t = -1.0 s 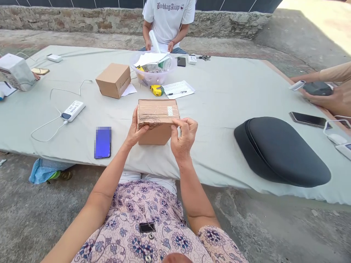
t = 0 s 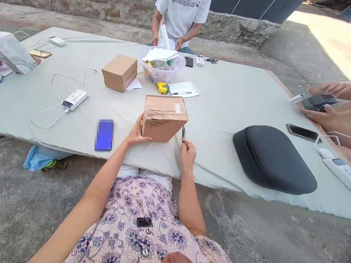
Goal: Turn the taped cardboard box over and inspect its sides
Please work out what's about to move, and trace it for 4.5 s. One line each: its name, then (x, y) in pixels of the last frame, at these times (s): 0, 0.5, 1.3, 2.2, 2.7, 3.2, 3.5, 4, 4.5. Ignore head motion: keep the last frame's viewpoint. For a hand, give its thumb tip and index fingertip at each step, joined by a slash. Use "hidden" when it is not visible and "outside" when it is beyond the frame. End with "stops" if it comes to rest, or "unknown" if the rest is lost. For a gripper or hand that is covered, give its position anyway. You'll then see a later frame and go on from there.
black marker pen: (184, 136) (190, 134) (152, 148) (193, 158) (188, 132) (184, 136) stops
smartphone with blue screen: (104, 135) (104, 135) (104, 135) (104, 135) (104, 135) (105, 133) (110, 135) (117, 140) (121, 137)
left hand: (152, 140)/(143, 113) (152, 139)/(144, 113) (152, 140)/(143, 112) (151, 139)/(144, 114) (142, 136)/(135, 118) (100, 133)/(97, 133) (104, 132)/(104, 133) (107, 136)/(110, 135) (112, 135)/(111, 134)
right hand: (183, 144)/(181, 139) (185, 154)/(189, 143) (149, 157)/(148, 155) (201, 168)/(190, 161) (177, 140)/(180, 136) (178, 140)/(181, 135) (180, 140)/(184, 135) (183, 141)/(187, 135) (190, 144)/(189, 142)

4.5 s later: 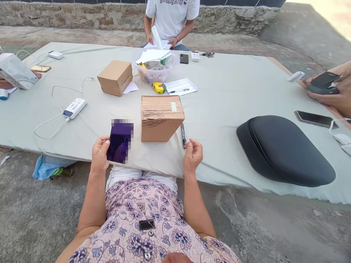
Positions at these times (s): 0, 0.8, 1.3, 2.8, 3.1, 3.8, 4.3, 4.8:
smartphone with blue screen: (120, 142) (152, 146) (109, 139) stops
left hand: (111, 140)/(110, 139) (137, 148)/(137, 146) (102, 137)/(101, 136) unknown
right hand: (190, 143)/(189, 140) (152, 172)/(153, 164) (171, 148)/(171, 144) (169, 148)/(169, 142) unknown

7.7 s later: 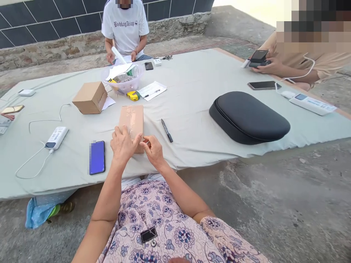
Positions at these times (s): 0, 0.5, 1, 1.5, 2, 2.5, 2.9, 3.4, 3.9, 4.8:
left hand: (138, 134)/(125, 127) (141, 141)/(121, 127) (123, 136)/(127, 132) (128, 140)/(127, 138) (127, 141)/(127, 142) (124, 143)/(129, 148) (125, 142)/(132, 143) unknown
right hand: (140, 142)/(141, 140) (140, 146)/(140, 138) (148, 137)/(146, 130) (150, 137)/(148, 129) (152, 142)/(151, 140) (149, 140)/(151, 134) (138, 144)/(152, 126) (136, 144)/(143, 132) (136, 143)/(138, 138) (144, 133)/(144, 131)

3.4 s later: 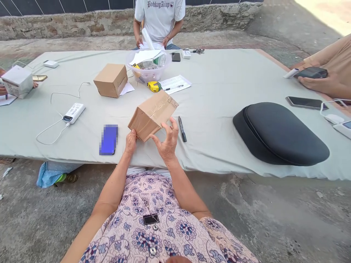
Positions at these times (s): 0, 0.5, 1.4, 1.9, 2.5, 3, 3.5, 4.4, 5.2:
taped cardboard box with scribbles: (153, 115) (153, 115) (155, 118) (154, 117) (159, 129) (153, 126) (152, 124) (155, 124) (154, 122)
right hand: (151, 134)/(161, 123) (151, 133)/(155, 128) (162, 125)/(161, 123) (171, 124)/(173, 121) (181, 126)/(177, 123) (171, 131)/(176, 118) (163, 142)/(172, 122) (161, 134)/(182, 122) (172, 134)/(174, 128)

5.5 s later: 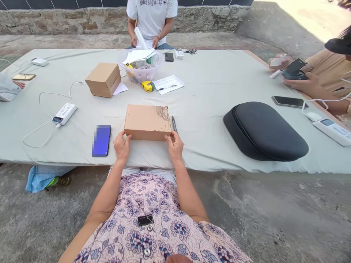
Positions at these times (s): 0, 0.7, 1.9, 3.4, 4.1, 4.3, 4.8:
left hand: (129, 135)/(126, 132) (129, 137)/(128, 135) (141, 131)/(125, 126) (126, 139)/(126, 139) (147, 135)/(126, 128) (147, 135)/(125, 127) (131, 133)/(124, 127)
right hand: (165, 135)/(167, 130) (166, 140)/(170, 131) (165, 130)/(172, 124) (169, 138)/(168, 138) (153, 135)/(171, 130) (154, 134)/(171, 130) (168, 133)/(170, 130)

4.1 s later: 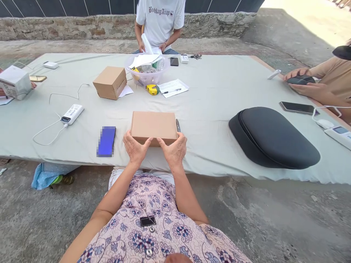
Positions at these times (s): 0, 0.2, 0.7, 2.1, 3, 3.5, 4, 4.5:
taped cardboard box with scribbles: (154, 127) (154, 127) (153, 126) (153, 125) (156, 126) (155, 127) (156, 125) (143, 118)
left hand: (151, 137)/(130, 129) (152, 137)/(130, 128) (136, 134)/(129, 128) (126, 135)/(129, 133) (141, 136)/(129, 129) (153, 140)/(129, 129) (128, 135)/(128, 130) (149, 142)/(151, 136)
right hand: (158, 137)/(175, 133) (158, 136)/(175, 132) (173, 135)/(174, 132) (177, 136)/(175, 134) (174, 136)/(178, 133) (158, 139)/(177, 131) (176, 138)/(180, 132) (153, 146)/(154, 142)

